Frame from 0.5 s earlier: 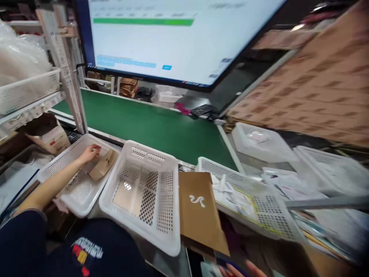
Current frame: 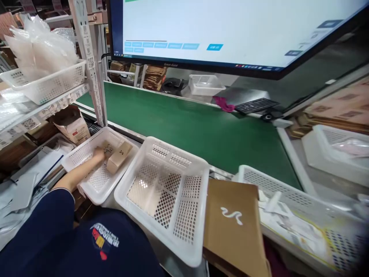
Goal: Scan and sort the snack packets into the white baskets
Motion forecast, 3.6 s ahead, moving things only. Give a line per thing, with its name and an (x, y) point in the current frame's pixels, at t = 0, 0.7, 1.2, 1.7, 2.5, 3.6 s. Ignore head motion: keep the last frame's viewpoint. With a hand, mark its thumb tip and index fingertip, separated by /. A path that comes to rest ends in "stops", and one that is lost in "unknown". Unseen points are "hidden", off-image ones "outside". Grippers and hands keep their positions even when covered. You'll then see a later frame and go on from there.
gray handheld barcode scanner: hidden (166, 200) (185, 223) (226, 226) (296, 216) (287, 262)
flat tan packet: (108, 149) (132, 139) (128, 139) (125, 138) (169, 140) (174, 167)
left hand: (108, 155)/(105, 157) (127, 133)/(128, 133) (139, 160)/(141, 151) (120, 145)/(117, 130) (142, 142)/(155, 150) (149, 169)/(159, 176)

